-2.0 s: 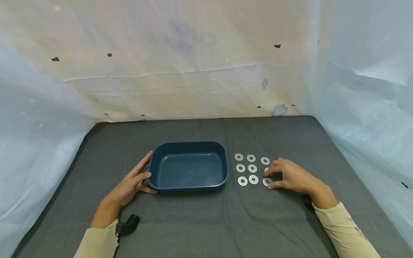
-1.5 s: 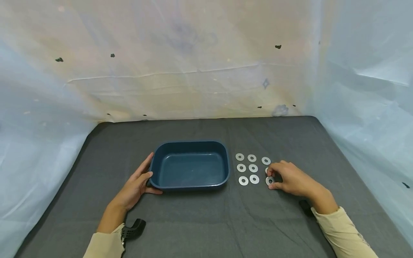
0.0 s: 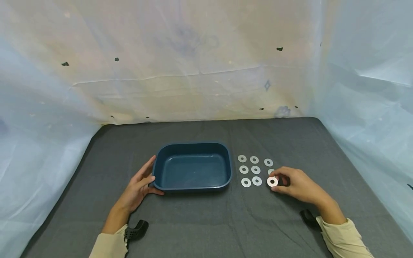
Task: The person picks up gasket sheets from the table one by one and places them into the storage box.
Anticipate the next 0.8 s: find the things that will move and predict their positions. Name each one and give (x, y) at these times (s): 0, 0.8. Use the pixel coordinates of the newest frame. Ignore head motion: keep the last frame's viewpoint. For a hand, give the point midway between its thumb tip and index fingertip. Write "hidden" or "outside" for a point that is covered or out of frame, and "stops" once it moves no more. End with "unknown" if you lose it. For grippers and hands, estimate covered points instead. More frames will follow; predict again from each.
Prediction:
silver metal washer: (272, 181) (256, 174)
right hand: (268, 185) (253, 177)

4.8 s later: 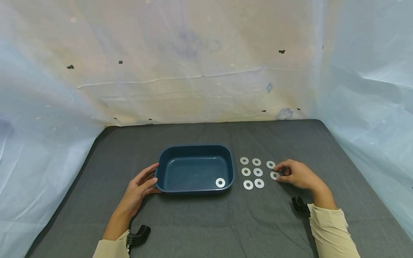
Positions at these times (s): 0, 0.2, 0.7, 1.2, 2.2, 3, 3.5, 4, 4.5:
silver metal washer: (275, 176) (275, 175) (275, 175) (276, 174) (275, 172) (274, 168) (274, 167) (270, 167) (267, 166)
right hand: (273, 176) (273, 177) (273, 177) (272, 177) (272, 175) (271, 171) (270, 170) (266, 169) (263, 168)

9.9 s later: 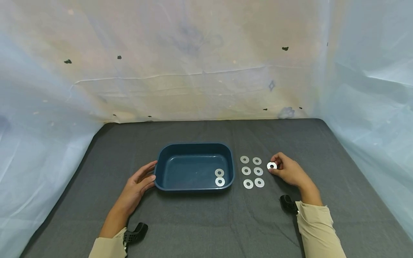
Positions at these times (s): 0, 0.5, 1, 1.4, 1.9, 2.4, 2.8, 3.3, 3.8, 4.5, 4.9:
silver metal washer: (272, 166) (271, 167) (271, 167) (270, 169) (269, 167) (269, 165) (269, 165) (268, 162) (265, 160) (261, 159) (259, 158)
right hand: (269, 166) (269, 167) (268, 169) (267, 170) (265, 168) (267, 167) (266, 166) (265, 164) (261, 162) (258, 161) (256, 161)

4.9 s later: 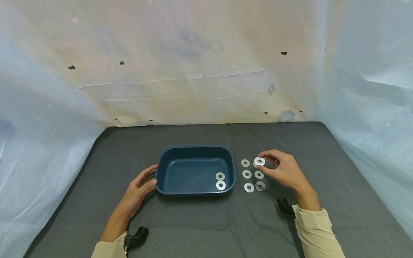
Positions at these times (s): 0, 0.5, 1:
silver metal washer: (259, 161) (254, 163) (240, 165)
right hand: (257, 164) (251, 166) (236, 168)

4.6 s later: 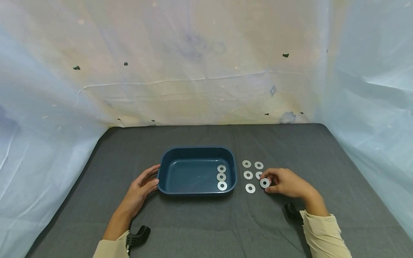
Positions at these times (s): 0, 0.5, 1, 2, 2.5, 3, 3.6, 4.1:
silver metal washer: (265, 183) (265, 180) (265, 178) (264, 173) (263, 171) (257, 169) (248, 165) (243, 163)
right hand: (262, 186) (263, 183) (262, 182) (261, 176) (260, 175) (254, 172) (244, 168) (239, 168)

